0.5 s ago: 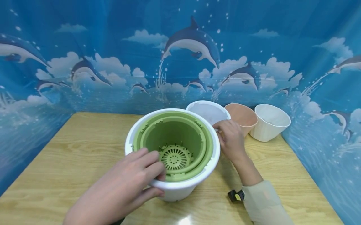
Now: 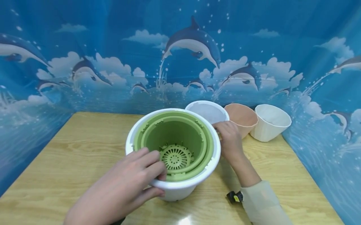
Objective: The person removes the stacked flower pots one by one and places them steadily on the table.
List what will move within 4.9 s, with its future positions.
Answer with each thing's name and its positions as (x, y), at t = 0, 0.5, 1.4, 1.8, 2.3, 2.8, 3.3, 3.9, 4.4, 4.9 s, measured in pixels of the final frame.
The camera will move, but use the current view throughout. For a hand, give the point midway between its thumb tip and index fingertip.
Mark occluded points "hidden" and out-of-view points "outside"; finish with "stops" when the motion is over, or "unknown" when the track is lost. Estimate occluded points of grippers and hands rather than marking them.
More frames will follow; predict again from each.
smaller green flower pot: (174, 146) (174, 146) (174, 146) (174, 146) (174, 144) (174, 143) (175, 143) (178, 140) (179, 139) (190, 125)
large white flower pot: (173, 155) (173, 154) (174, 155) (173, 154) (173, 154) (174, 154) (173, 154) (174, 186) stops
right hand: (211, 129) (210, 127) (215, 122) (198, 147) (180, 176) (180, 176) (180, 174) (190, 158) (191, 156) (209, 147)

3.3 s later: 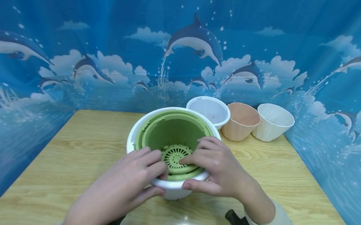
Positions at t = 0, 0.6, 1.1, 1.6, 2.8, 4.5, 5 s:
smaller green flower pot: (175, 143) (179, 140) (180, 139) (191, 126) (219, 104) hidden hidden
large white flower pot: (174, 154) (174, 186) (175, 187) (175, 186) (175, 187) (176, 149) (177, 150)
right hand: (181, 174) (191, 158) (192, 156) (210, 147) (231, 143) unknown

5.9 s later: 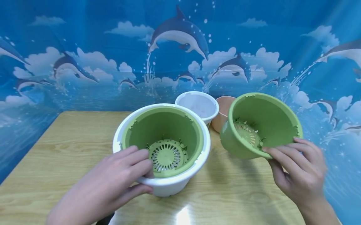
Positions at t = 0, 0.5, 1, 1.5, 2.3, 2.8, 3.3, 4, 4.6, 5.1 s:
smaller green flower pot: (260, 127) (262, 135) (266, 138) (266, 138) (261, 138) stops
large white flower pot: (162, 151) (162, 151) (162, 151) (162, 151) (162, 151) (162, 152) (161, 151) (161, 151) (161, 152) (160, 185)
left hand: (154, 188) (154, 188) (154, 188) (154, 188) (155, 187) (153, 188) (153, 186) (139, 183) (134, 182) (133, 182)
right hand: (268, 152) (271, 150) (272, 149) (270, 149) (251, 141) (186, 149) (165, 173) (170, 175) (168, 175) (168, 168)

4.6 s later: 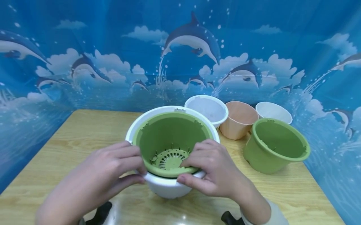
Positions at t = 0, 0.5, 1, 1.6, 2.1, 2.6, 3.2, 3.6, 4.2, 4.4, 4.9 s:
larger green flower pot: (173, 144) (173, 142) (172, 143) (177, 139) (178, 138) (181, 136) (193, 119) (206, 110) (219, 106) (228, 103) (242, 103)
large white flower pot: (172, 153) (170, 185) (170, 186) (170, 186) (170, 186) (169, 185) (167, 170) (169, 165) (169, 160) (169, 157) (167, 151)
right hand: (178, 175) (179, 169) (180, 171) (193, 166) (191, 161) (196, 157) (214, 151) (235, 147) (259, 142) (267, 140) unknown

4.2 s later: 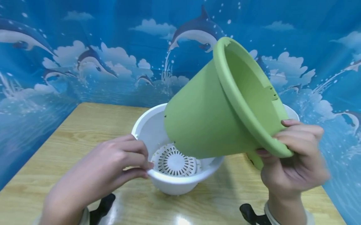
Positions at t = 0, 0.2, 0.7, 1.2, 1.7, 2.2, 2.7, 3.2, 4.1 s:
larger green flower pot: (228, 104) (237, 102) (251, 102) (266, 102) (253, 126) (241, 139) (238, 148) (237, 152) (238, 152)
large white flower pot: (175, 157) (175, 155) (172, 149) (167, 147) (159, 142) stops
right hand: (268, 144) (277, 142) unknown

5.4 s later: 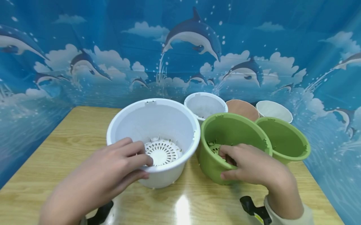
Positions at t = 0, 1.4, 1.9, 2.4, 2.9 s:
large white flower pot: (155, 142) (164, 133) stops
left hand: (151, 173) (166, 160) (171, 158) stops

